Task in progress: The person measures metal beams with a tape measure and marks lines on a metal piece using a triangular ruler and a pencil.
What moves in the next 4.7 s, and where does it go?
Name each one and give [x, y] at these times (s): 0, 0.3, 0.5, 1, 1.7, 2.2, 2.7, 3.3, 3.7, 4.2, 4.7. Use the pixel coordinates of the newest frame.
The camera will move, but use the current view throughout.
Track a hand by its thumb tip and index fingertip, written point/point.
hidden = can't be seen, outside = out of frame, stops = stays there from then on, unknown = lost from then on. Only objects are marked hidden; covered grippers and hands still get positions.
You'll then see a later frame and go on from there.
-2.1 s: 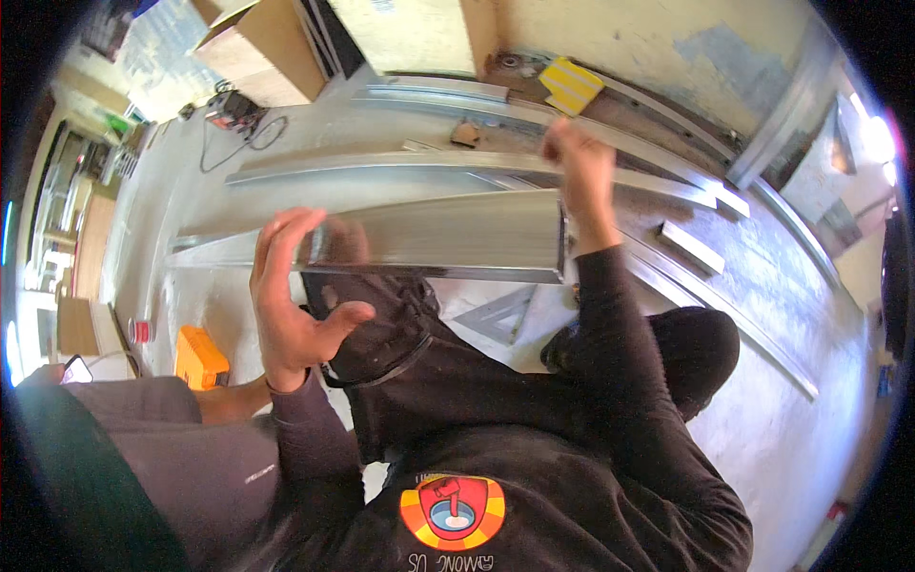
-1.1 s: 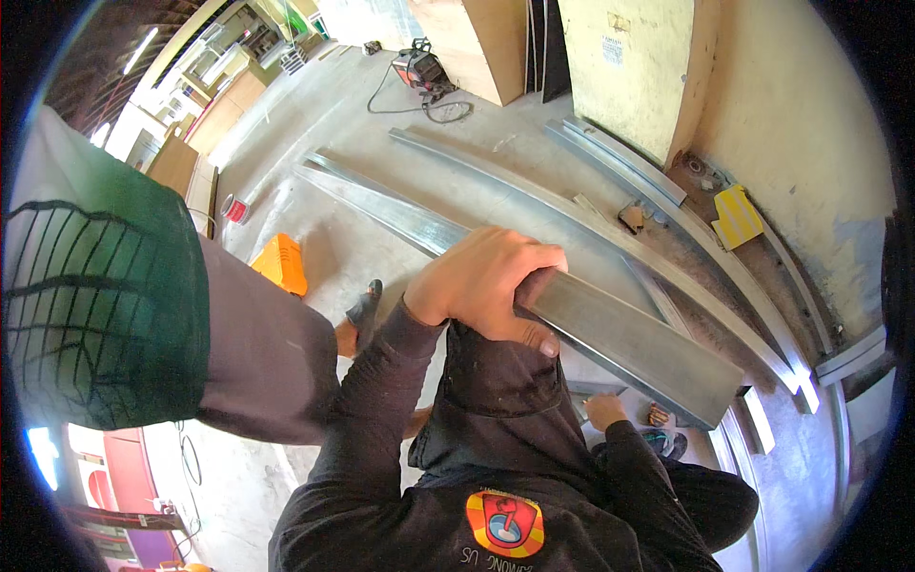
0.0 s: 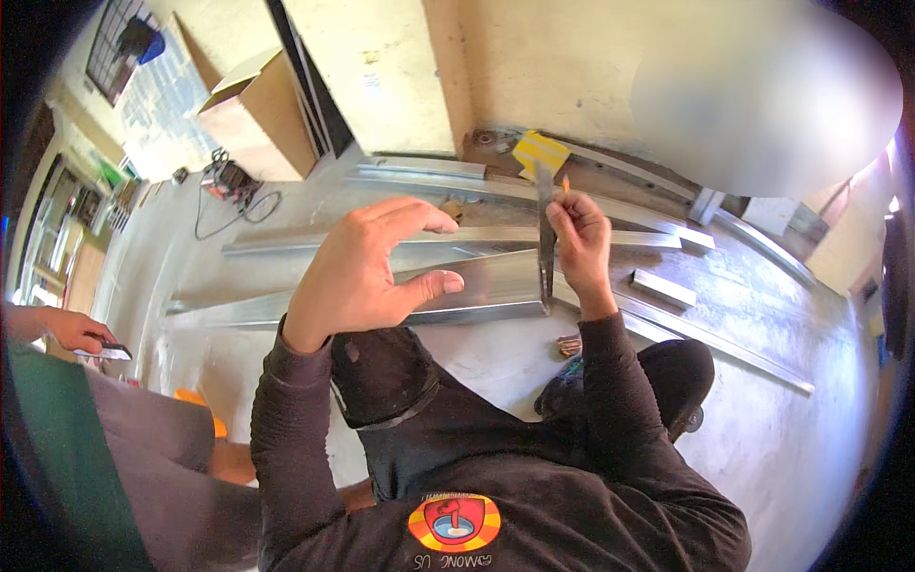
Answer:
long rectangular metal tube: [415, 296] [415, 296] [415, 296] [415, 296] [422, 292] [433, 296] [419, 299] [420, 280] [463, 261] [526, 260] [537, 255]
metal triangular ruler: [545, 229] [606, 121] [526, 115] [461, 303] [427, 315] [433, 322] [428, 317] [444, 295] [493, 273] [547, 270] [565, 268]
short orange pencil: [565, 187] [611, 194] [547, 232] [559, 203] hidden hidden hidden [476, 242] [518, 199] [561, 188] hidden
left hand: [457, 288]/[451, 229] [524, 249]/[530, 225] [512, 205]/[538, 199] [408, 270]/[438, 239] [370, 292]/[443, 244] [370, 322]/[435, 262] [397, 274]/[435, 252] [410, 259]/[423, 263] [429, 245]/[442, 237] [460, 241]/[447, 231] [484, 221]/[492, 224]
right hand: [552, 208]/[550, 208] [575, 217]/[579, 207] [550, 247]/[543, 236] [557, 240]/[537, 221] [498, 327]/[468, 312] [455, 303]/[452, 294] [445, 311]/[446, 300] [466, 291]/[479, 247] [502, 262]/[499, 209] [550, 255]/[551, 190] [561, 239]/[563, 217]

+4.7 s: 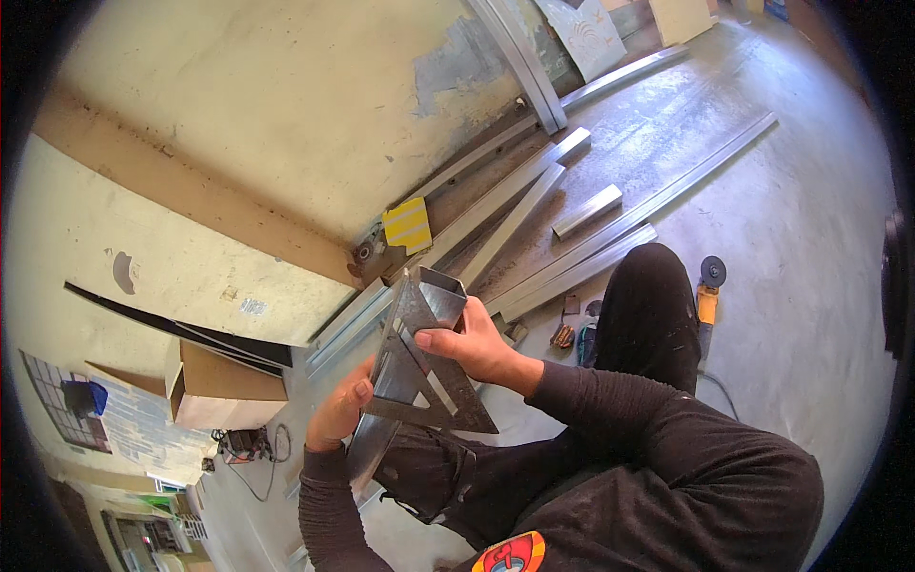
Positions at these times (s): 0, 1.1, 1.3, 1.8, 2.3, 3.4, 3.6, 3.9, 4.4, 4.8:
short orange pencil: hidden [452, 331] [454, 327] [501, 295] [439, 302] [434, 304] [450, 329] [449, 316] [436, 298] hidden
right hand: [416, 339]/[411, 312] [425, 355]/[442, 363] [425, 354]/[445, 362] [495, 327]/[484, 327] [452, 325]/[452, 304] [445, 326]/[445, 307] [465, 356]/[463, 338] [464, 339]/[469, 324] [452, 324]/[455, 306] [483, 399]/[479, 388]

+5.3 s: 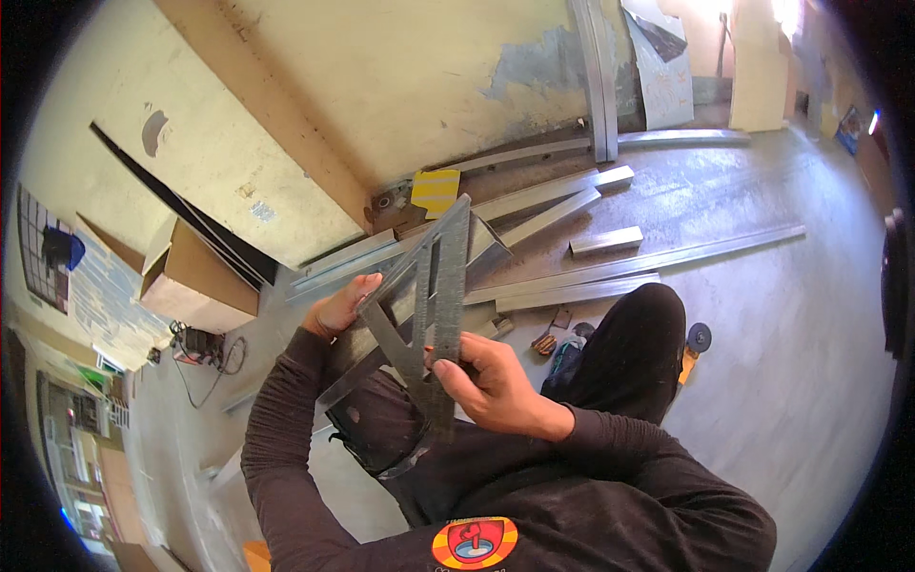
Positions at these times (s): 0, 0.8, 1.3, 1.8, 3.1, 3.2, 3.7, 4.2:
long rectangular metal tube: [375, 337] [362, 333] [423, 277] [399, 305] [411, 316] stops
metal triangular ruler: [426, 315] [424, 370] [452, 309] [443, 323] [467, 312] stops
short orange pencil: hidden [475, 347] [519, 300] [483, 298] hidden hidden hidden [529, 265]
left hand: [368, 286]/[381, 275] [368, 379]/[420, 269] [437, 303]/[418, 276] [417, 346]/[416, 275] [439, 349]/[425, 285] [437, 348]/[422, 288] [437, 349]/[420, 288] [432, 348]/[412, 294]
right hand: [438, 371]/[431, 357] [475, 360]/[457, 349] [481, 332]/[499, 302] [471, 310]/[485, 297] [484, 299]/[490, 296] [484, 299]/[490, 296] [484, 300]/[490, 298] [531, 279]/[528, 276]

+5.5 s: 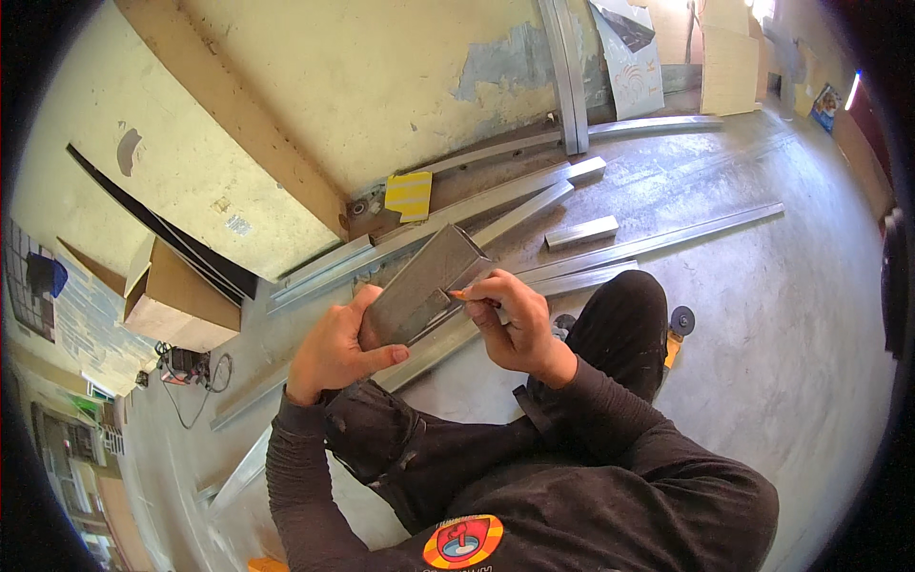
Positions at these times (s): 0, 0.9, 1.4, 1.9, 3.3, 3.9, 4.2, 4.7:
long rectangular metal tube: [382, 322] [377, 321] [352, 351] [365, 375] [393, 355] [393, 355] [393, 355] [383, 330]
metal triangular ruler: [436, 315] [456, 315] [557, 268] [595, 265] [462, 348] [432, 356] [417, 370] [378, 354]
short orange pencil: [457, 295] [464, 297] [541, 268] hidden [472, 329] hidden hidden hidden
left hand: [409, 354]/[386, 299] [389, 345]/[373, 305] [369, 374]/[346, 320] [390, 408]/[403, 352] [415, 415]/[418, 391] [397, 408]/[356, 375] [353, 501]/[277, 343] [399, 395]/[360, 329]
right hand: [474, 303]/[474, 294] [463, 323]/[472, 297] [562, 281]/[548, 264] [566, 288]/[553, 274] [494, 342]/[477, 356] [484, 326]/[466, 343] [474, 331]/[458, 350] [452, 332]/[437, 335]

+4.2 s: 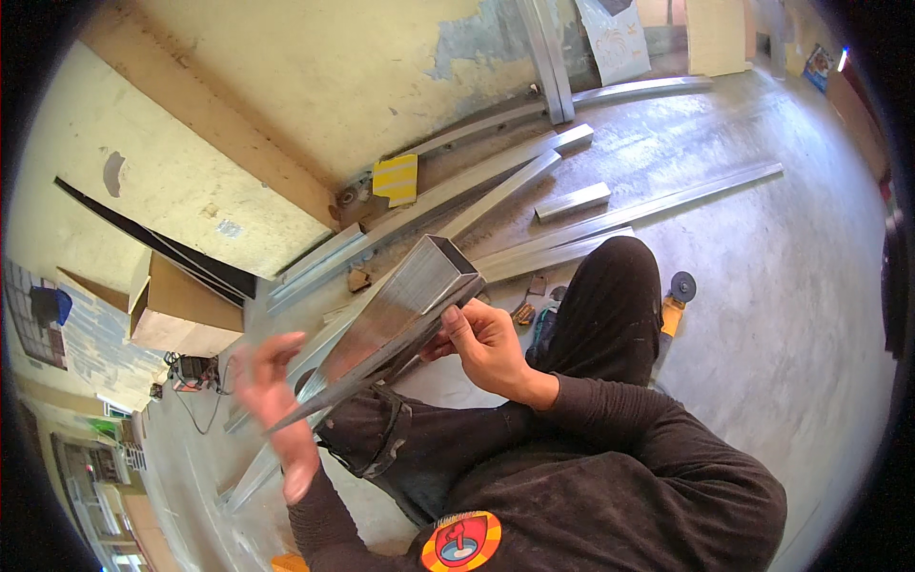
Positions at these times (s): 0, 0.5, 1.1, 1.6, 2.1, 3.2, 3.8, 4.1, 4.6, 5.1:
long rectangular metal tube: [365, 343] [356, 320] [370, 343] [347, 360] [362, 368] [373, 347] [374, 354] stops
metal triangular ruler: [393, 357] [354, 344] [354, 322] [387, 301] [401, 304] [367, 321] [377, 319] [377, 329] [374, 327] [377, 321]
short orange pencil: hidden hidden hidden hidden hidden hidden hidden [496, 222] [432, 286] hidden
left hand: [329, 493]/[252, 344] [382, 383]/[335, 321] [378, 388]/[352, 329] [399, 367]/[358, 357] [409, 377]/[362, 365] [386, 373]/[344, 336] [398, 371]/[349, 339] stops
right hand: [446, 314]/[435, 334] [421, 317]/[408, 321] [421, 330]/[430, 315] [474, 296]/[481, 260] [497, 295]/[500, 270] [446, 299]/[431, 285] [456, 292]/[450, 294] [506, 245]/[495, 235] [475, 298]/[445, 279] [535, 290]/[517, 268]

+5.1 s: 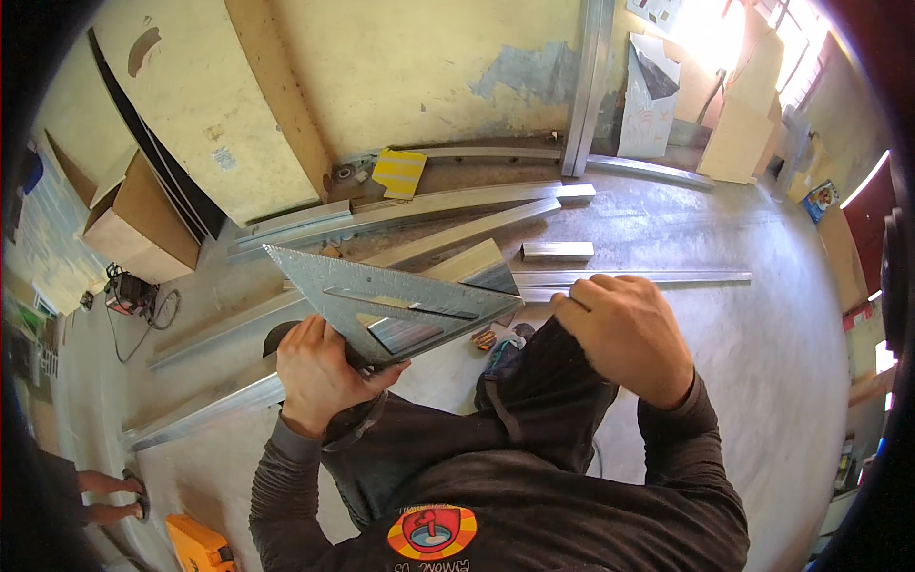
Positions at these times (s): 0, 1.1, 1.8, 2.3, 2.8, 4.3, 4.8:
long rectangular metal tube: [386, 337] [377, 330] [377, 329] [376, 331] [340, 309] [344, 360] [329, 344]
metal triangular ruler: [386, 305] [384, 297] [379, 298] [384, 300] [508, 200] [589, 337] hidden
short orange pencil: hidden [521, 323] [484, 287] [479, 297] [619, 227] [569, 348] hidden
left hand: [398, 358]/[350, 321] [388, 357]/[352, 317] [390, 358]/[351, 320] [382, 359]/[350, 316] [340, 328]/[338, 279] [379, 371]/[378, 342] [323, 355]/[319, 332]
right hand: [563, 320]/[555, 296] [556, 347]/[530, 321] [524, 317]/[498, 287] [488, 319]/[483, 303] [612, 252]/[620, 237] [546, 352]/[550, 347] [500, 342]/[495, 332]

